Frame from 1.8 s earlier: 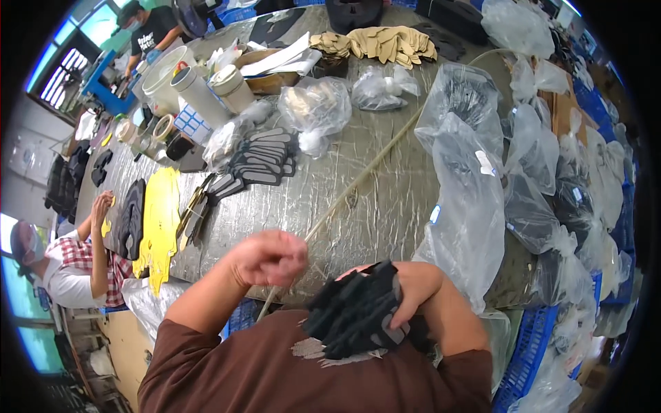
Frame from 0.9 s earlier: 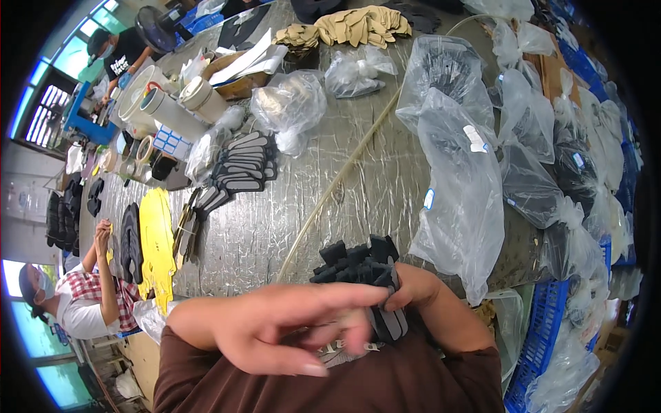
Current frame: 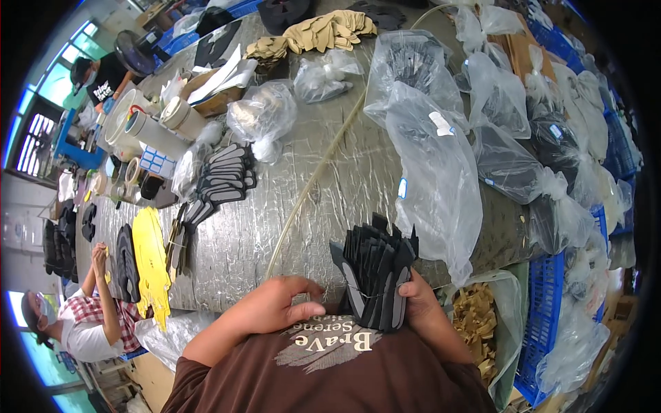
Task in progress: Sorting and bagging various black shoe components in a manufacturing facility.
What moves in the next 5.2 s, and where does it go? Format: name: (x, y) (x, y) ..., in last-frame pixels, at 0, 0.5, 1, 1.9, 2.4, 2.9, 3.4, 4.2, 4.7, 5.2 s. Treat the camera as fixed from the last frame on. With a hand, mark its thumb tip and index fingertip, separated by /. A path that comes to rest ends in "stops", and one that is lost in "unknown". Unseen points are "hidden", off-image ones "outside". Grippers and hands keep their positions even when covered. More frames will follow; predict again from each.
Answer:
bundle of black and grey shoe pieces: (374, 277) (428, 285) (441, 302) (411, 250) (428, 219) (429, 152) (429, 152) hidden hidden hidden
stack of black and grey shoe pieces: (220, 178) (220, 178) (220, 178) (220, 178) (220, 178) (220, 178) (230, 178) (236, 189) (238, 186) (245, 197)
long clear plastic bag with white label: (434, 178) (434, 178) (434, 168) (429, 155) (420, 164) (440, 178) (432, 175) stops
left hand: (320, 311)/(318, 286) (384, 248)/(389, 218) (423, 201)/(419, 200) (389, 205)/(390, 193) (413, 256)/(428, 237) (425, 301)/(444, 285) (211, 219)/(206, 212) (240, 216)/(209, 190) (244, 215)/(212, 186) (247, 221)/(215, 189)
right hand: (400, 291)/(369, 255) (454, 286)/(413, 255) (460, 327)/(429, 277) (428, 259)/(411, 243) (430, 211)/(418, 201) (445, 145)/(434, 138) (508, 287)/(500, 270) (233, 178)/(241, 149) (239, 197)/(248, 158) (238, 206)/(251, 166)

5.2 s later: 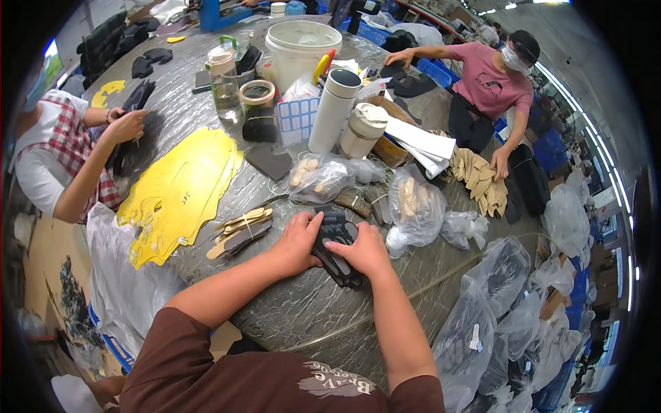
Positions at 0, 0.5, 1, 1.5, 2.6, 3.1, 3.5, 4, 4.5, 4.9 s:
stack of black and grey shoe pieces: (336, 246) (312, 256) (345, 244) (357, 255) (339, 263) (321, 272) (310, 283) (310, 287) (340, 271) (398, 297)
left hand: (317, 264)/(319, 214) (306, 275)/(313, 218) (306, 249)/(306, 214) (309, 275)/(318, 244) (308, 283)/(308, 248) (300, 283)/(287, 250) (309, 283)/(296, 253) (305, 319)/(299, 250) (338, 277)/(318, 238) (395, 307)/(390, 266)
right hand: (326, 249)/(360, 226) (316, 284)/(325, 242) (339, 262)/(362, 234) (356, 265)/(367, 242) (338, 276)/(365, 248) (314, 292)/(341, 258) (305, 300)/(315, 270) (299, 317)/(328, 273) (324, 297)/(342, 268) (379, 316)/(380, 290)

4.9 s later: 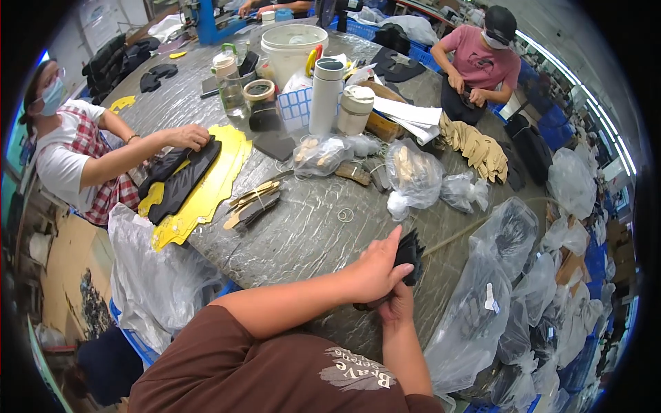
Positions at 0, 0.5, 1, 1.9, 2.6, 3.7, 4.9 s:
stack of black and grey shoe pieces: (407, 260) (405, 293) (398, 296) (387, 290) (395, 287) (407, 271) (412, 278)
left hand: (402, 264)/(393, 225) (331, 204)/(331, 201) (293, 178)/(293, 177) (330, 204)/(331, 199) (385, 268)/(387, 268) (361, 290)/(379, 279) (412, 292)/(416, 272)
right hand: (388, 276)/(388, 255) (407, 304)/(403, 277) (398, 305)/(393, 281) (391, 302)/(387, 264) (394, 299)/(388, 266) (402, 291)/(426, 273) (417, 287)/(433, 272)

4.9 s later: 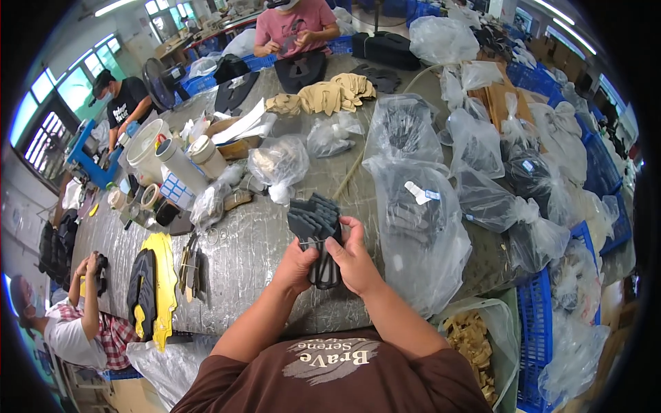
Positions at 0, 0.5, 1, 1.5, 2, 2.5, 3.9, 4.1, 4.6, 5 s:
stack of black and grey shoe pieces: (317, 237) (311, 238) (312, 237) (329, 253) (319, 250) (306, 244) (458, 322) (460, 319) (435, 274) (418, 203)
long clear plastic bag with white label: (418, 229) (418, 229) (418, 229) (418, 229) (418, 229) (418, 229) (418, 229) (419, 231) (431, 222) (430, 226)
thin rubber band: (313, 242) (311, 241) (334, 235) (345, 232) (340, 228) (341, 219) (452, 328) (455, 324) hidden hidden
left hand: (314, 249)/(327, 230) (306, 246)/(323, 232) (304, 238)/(317, 232) (313, 249)/(336, 249) (312, 249)/(324, 241) (299, 246)/(314, 238) (418, 302)/(414, 274) (420, 294)/(419, 277) (408, 279)/(428, 276) (424, 302)/(442, 281)
right hand: (325, 241)/(337, 219) (321, 244)/(331, 244) (332, 240)/(344, 245) (359, 214)/(367, 222) (360, 195)/(367, 203) (351, 202)/(364, 206) (467, 335)/(458, 295) (467, 331)/(455, 292) (428, 250)/(419, 244) (410, 201)/(418, 191)

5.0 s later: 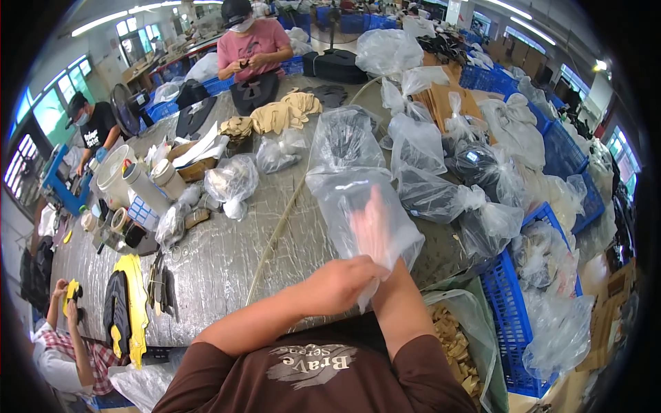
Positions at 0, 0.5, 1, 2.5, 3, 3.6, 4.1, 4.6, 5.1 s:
long clear plastic bag with white label: (365, 222) (357, 212) (364, 221) (303, 227) (309, 236) (299, 259) (290, 236) (316, 191) (371, 264)
clear plastic bag of black pieces: (346, 138) (346, 138) (346, 138) (373, 238) (370, 246) (361, 271) (364, 258) (391, 160) (327, 238)
left hand: (368, 293)/(381, 271) (362, 269)/(366, 219) (401, 262)/(409, 233) (334, 179)/(329, 155) (344, 216)/(348, 207) (331, 251)/(343, 225) (322, 251)/(318, 248) (301, 188)/(312, 176) (329, 199)/(341, 188)
right hand: (353, 206)/(361, 195) (376, 270)/(394, 243) (399, 229)/(389, 215) (315, 183)/(311, 146) (375, 196)/(369, 200) (324, 230)/(316, 205) (332, 205)/(327, 204) (412, 176)/(399, 194) (343, 217)/(330, 209)

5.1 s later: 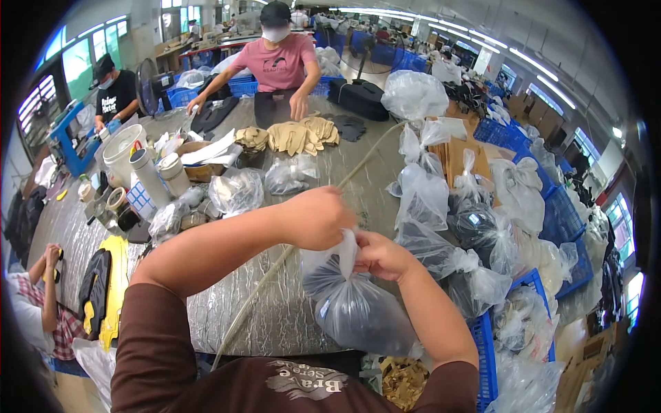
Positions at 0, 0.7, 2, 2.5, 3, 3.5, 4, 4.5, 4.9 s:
long clear plastic bag with white label: (362, 310) (349, 324) (339, 345) outside hidden hidden hidden hidden hidden
clear plastic bag of black pieces: (320, 271) (359, 228) hidden outside hidden hidden hidden hidden hidden
small clear bag of dark parts: (421, 198) (421, 198) (421, 198) (421, 198) (421, 198) (421, 198) (417, 201) (409, 203) (407, 203)
left hand: (335, 241)/(349, 233) (338, 272)/(342, 253) (383, 255)/(389, 247) (416, 293)/(425, 289) (309, 257)/(311, 256) (284, 316)/(285, 310) (272, 315)/(273, 310) (268, 312)/(274, 309) (282, 296)/(283, 292)
right hand: (344, 260)/(332, 248) (356, 276)/(357, 262) (374, 294)/(419, 282) unknown

